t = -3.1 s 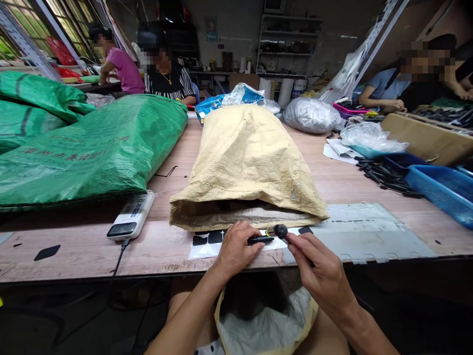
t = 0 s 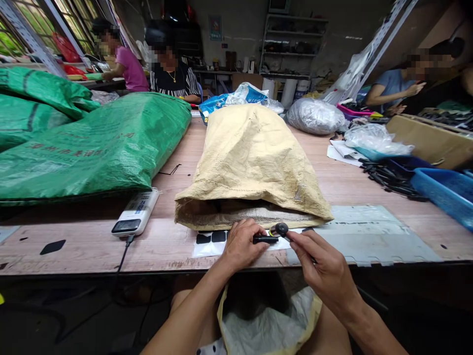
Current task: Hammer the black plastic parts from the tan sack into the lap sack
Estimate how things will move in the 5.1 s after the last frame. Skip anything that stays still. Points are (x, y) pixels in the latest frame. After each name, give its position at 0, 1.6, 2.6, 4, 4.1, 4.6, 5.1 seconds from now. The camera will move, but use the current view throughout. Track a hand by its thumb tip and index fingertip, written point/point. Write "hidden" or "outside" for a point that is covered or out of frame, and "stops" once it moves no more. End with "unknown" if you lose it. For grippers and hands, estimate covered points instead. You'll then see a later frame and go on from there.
small mallet with black handle: (297, 243) (319, 235) (319, 233) (303, 254) (300, 255) (317, 238) (317, 237)
black plastic part: hidden hidden hidden (258, 241) (256, 240) (260, 245) (283, 288)
right hand: (295, 247)/(284, 233) (299, 228)/(293, 223) (300, 228)/(293, 222) (290, 250)/(276, 235) (288, 249)/(273, 235) (297, 232)/(290, 226) (298, 233)/(294, 227)

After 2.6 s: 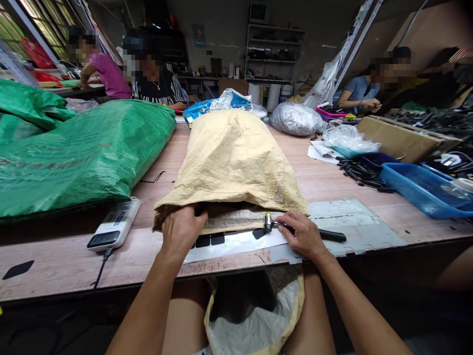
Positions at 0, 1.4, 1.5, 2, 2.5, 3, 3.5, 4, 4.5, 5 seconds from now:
small mallet with black handle: (299, 230) (282, 251) (279, 252) (298, 235) (297, 233) (297, 234) (302, 235) (302, 236) (301, 234) (291, 253)
black plastic part: hidden (243, 242) (241, 241) (244, 246) (266, 286) hidden hidden hidden hidden hidden
left hand: (213, 215)/(208, 214) (248, 247)/(249, 242) (247, 247)/(249, 242) (247, 252)/(247, 241) (267, 294)/(267, 285) (258, 310)/(261, 301) (249, 183)/(253, 183) unknown
right hand: (282, 226)/(276, 221) (271, 248)/(256, 234) (269, 247)/(254, 235) (280, 230)/(273, 225) (280, 231)/(277, 225) (280, 230)/(277, 225) (283, 230)/(279, 226) (283, 229)/(280, 226) (282, 229)/(277, 219) (283, 248)/(272, 234)

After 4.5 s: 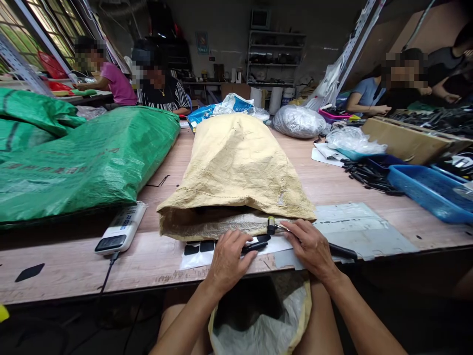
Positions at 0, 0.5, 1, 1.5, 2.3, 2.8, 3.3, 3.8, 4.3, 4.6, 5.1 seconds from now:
small mallet with black handle: (307, 239) (298, 259) (297, 247) (304, 231) (304, 231) (303, 231) (304, 231) (303, 230) (298, 252) (295, 256) (294, 255)
left hand: (255, 252)/(253, 245) (254, 253)/(254, 246) (253, 253)/(253, 246) (253, 257)/(253, 247) (250, 310)/(253, 292) (216, 213)/(213, 220) unknown
right hand: (288, 233)/(282, 223) (289, 254)/(277, 239) (284, 242)/(275, 230) (285, 228)/(281, 223) (286, 228)/(281, 223) (286, 227)/(282, 223) (286, 227)/(282, 223) (286, 226)/(282, 224) (288, 249)/(277, 235) (287, 253)/(274, 240) (287, 253)/(273, 238)

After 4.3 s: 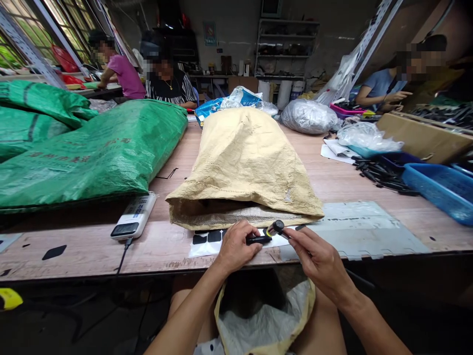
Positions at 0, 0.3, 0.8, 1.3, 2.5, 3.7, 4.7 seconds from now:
small mallet with black handle: (303, 246) (300, 249) (299, 248) (307, 235) (312, 229) (315, 233) (313, 234)
left hand: (258, 245)/(260, 238) (260, 245)/(259, 238) (259, 245)/(259, 239) (258, 244)/(258, 239) (248, 304)/(256, 288) (273, 194)/(273, 193) (259, 239)/(259, 234)
right hand: (293, 243)/(283, 228) (292, 246)/(280, 233) (292, 246)/(278, 231) (292, 230)/(284, 221) (295, 225)/(289, 220) (296, 227)/(291, 222) (299, 230)/(292, 220)

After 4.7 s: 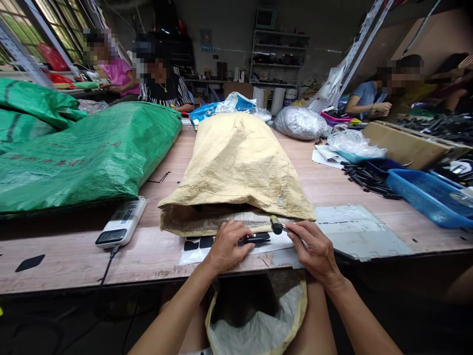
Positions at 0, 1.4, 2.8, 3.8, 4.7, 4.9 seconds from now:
small mallet with black handle: (305, 238) (307, 231) (320, 231) (319, 229) (316, 231) (311, 236)
left hand: (252, 243)/(253, 238) (251, 249)/(252, 239) (260, 218)/(259, 223) (277, 206)/(282, 204) (249, 248)/(249, 235) (249, 248)/(250, 241)
right hand: (292, 234)/(285, 224) (288, 225)/(282, 220) (307, 221)/(305, 212) (308, 220)/(306, 211) (303, 222)/(300, 213) (302, 229)/(297, 219)

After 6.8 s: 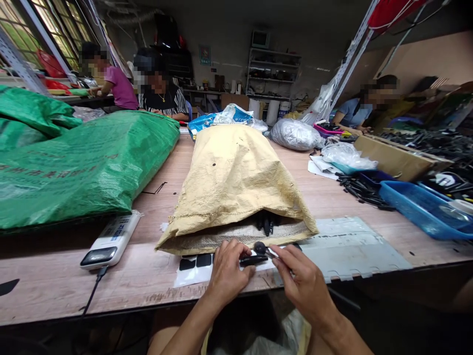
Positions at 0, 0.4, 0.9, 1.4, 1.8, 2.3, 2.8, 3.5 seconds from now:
small mallet with black handle: (293, 270) (303, 248) (304, 248) (314, 248) (314, 247) (298, 265) (288, 266) (309, 250)
black plastic part: (251, 260) (269, 292) hidden hidden hidden hidden hidden hidden
black plastic part: hidden hidden hidden hidden (258, 230) (253, 254) (252, 255) (255, 251)
left hand: (251, 266)/(250, 258) (267, 300)/(265, 293) (259, 354)/(264, 331) (261, 223)/(259, 223) (257, 237)/(255, 234) (253, 258)/(256, 253) (252, 260)/(257, 255) (256, 258)/(256, 257)
right hand: (279, 259)/(268, 245) (288, 246)/(280, 241) (288, 247)/(281, 242) (298, 242)/(291, 233) (298, 243)/(291, 234) (288, 259)/(278, 243) (282, 265)/(270, 248) (290, 245)/(284, 239)

